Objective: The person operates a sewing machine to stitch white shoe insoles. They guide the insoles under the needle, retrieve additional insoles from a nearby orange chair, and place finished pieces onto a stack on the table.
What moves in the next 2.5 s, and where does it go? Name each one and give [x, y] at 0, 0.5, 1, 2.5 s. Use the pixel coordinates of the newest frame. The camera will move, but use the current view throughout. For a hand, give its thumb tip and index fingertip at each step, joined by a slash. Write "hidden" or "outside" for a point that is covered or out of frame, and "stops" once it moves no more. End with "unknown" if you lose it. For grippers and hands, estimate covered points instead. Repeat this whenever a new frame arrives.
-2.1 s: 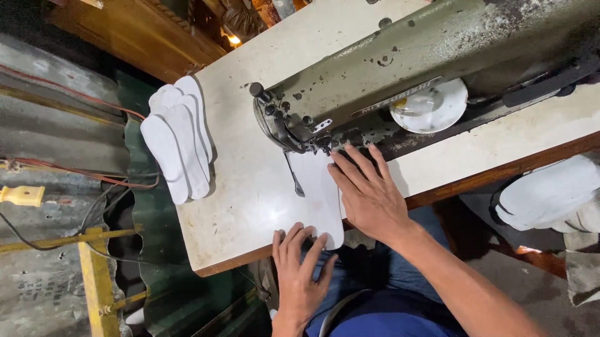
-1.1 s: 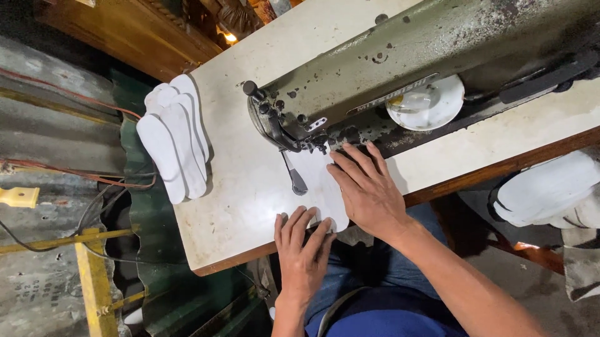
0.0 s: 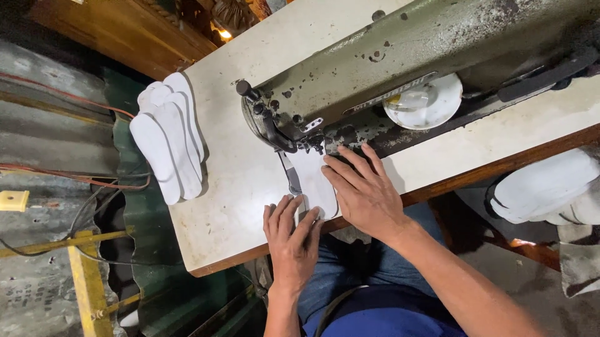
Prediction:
white shoe insole: [309, 172] [307, 169] [306, 164] [302, 153]
left hand: [319, 221]/[318, 210] [316, 215]/[313, 203] [313, 207]/[311, 202] [287, 270]/[286, 254]

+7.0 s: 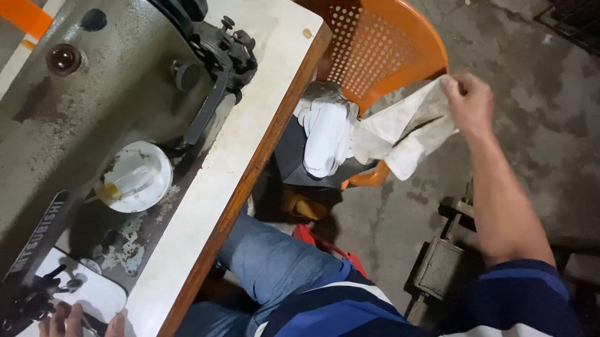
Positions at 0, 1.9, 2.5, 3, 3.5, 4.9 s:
white shoe insole: [70, 281] [28, 310] [25, 317] [13, 320] [49, 299] [88, 319]
off-white cloth rag: [409, 129] [335, 181] stops
left hand: [120, 309]/[77, 308] [99, 329]/[53, 312] [97, 329]/[52, 314] [87, 331]/[35, 319] [92, 320]/[48, 300] outside

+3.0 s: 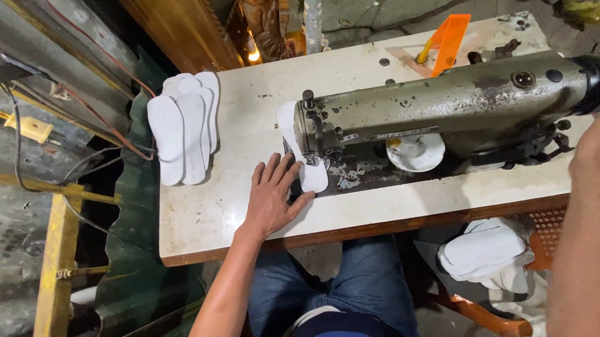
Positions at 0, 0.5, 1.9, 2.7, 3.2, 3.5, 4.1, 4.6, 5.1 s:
white shoe insole: [298, 152] [310, 159] [322, 189] [334, 191] [334, 187] [334, 185] [332, 183] [330, 178] [329, 175]
left hand: [310, 194]/[300, 162] [316, 191]/[304, 158] [331, 240]/[319, 215] [354, 242]/[351, 218] [352, 235]/[351, 212] [348, 232]/[343, 209] [340, 228]/[334, 205] [333, 222]/[327, 200] [329, 217]/[318, 191]
right hand: outside/[598, 99] [390, 209]/[393, 195] [338, 199]/[339, 175] [360, 195]/[348, 179] [362, 198]/[349, 184] [362, 199]/[350, 185] [359, 200]/[347, 187] [354, 200]/[344, 189] [350, 198]/[343, 185]

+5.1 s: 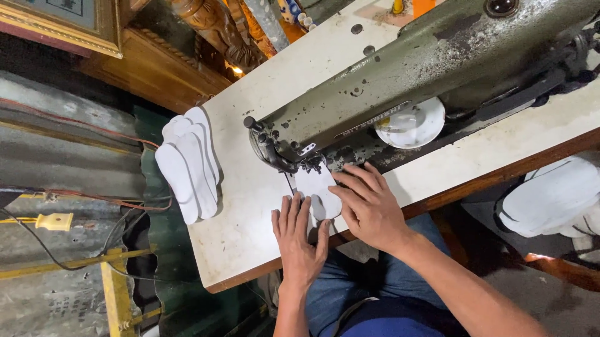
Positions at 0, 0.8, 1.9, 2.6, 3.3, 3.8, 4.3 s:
white shoe insole: [314, 180] [309, 174] [306, 168] [322, 170] [307, 164] [296, 140] [295, 143]
left hand: [327, 222]/[309, 199] [316, 214]/[299, 191] [305, 201]/[290, 181] [311, 188]/[301, 171] [307, 185]/[289, 171] [300, 180]/[284, 160] [299, 182]/[289, 161]
right hand: [340, 199]/[328, 188] [326, 211]/[324, 185] [328, 209]/[325, 187] [333, 217]/[333, 197] [507, 219]/[539, 197] [550, 213]/[551, 202] unknown

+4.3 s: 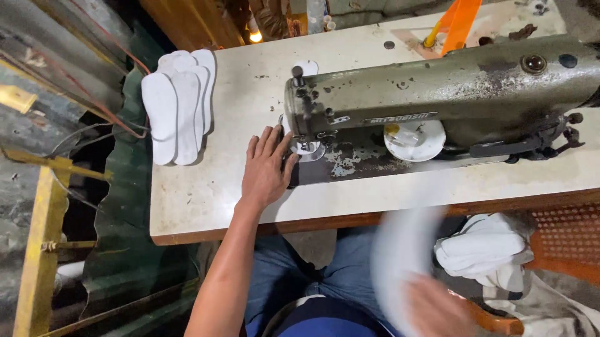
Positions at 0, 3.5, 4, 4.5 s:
white shoe insole: [306, 117] [293, 91] stops
left hand: [296, 155]/[291, 133] [302, 171]/[303, 153] [303, 170]/[297, 149] [298, 170]/[288, 147]

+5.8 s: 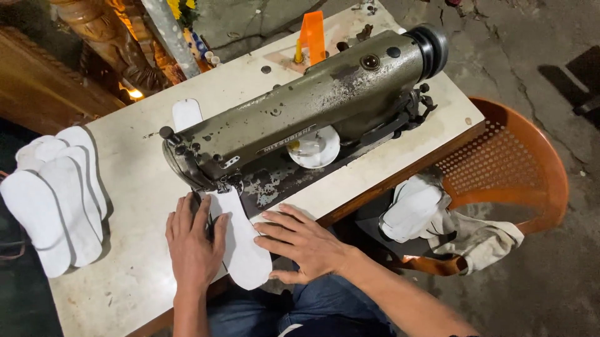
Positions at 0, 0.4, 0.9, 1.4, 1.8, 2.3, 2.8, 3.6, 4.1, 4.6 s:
white shoe insole: [190, 126] [190, 126] [190, 126] [176, 145] [126, 205] [99, 220] [36, 224] hidden hidden hidden
white shoe insole: [238, 234] [239, 236] [234, 231] [225, 232] [223, 226] [218, 221] [222, 218] [221, 228] [217, 223] [214, 217]
left hand: [225, 219]/[209, 198] [225, 217]/[207, 200] [223, 215]/[205, 198] [192, 198]/[189, 177] [172, 235]/[148, 235] [98, 264]/[96, 255] [43, 278]/[8, 282] [181, 218]/[182, 197] unknown
right hand: [268, 277]/[255, 241] [267, 272]/[253, 240] [262, 267]/[247, 238] [255, 274]/[246, 238] [254, 271]/[246, 239] [252, 264]/[245, 238] [252, 250]/[245, 237] [244, 257]/[242, 220] [281, 231]/[265, 193] [240, 246]/[237, 217]

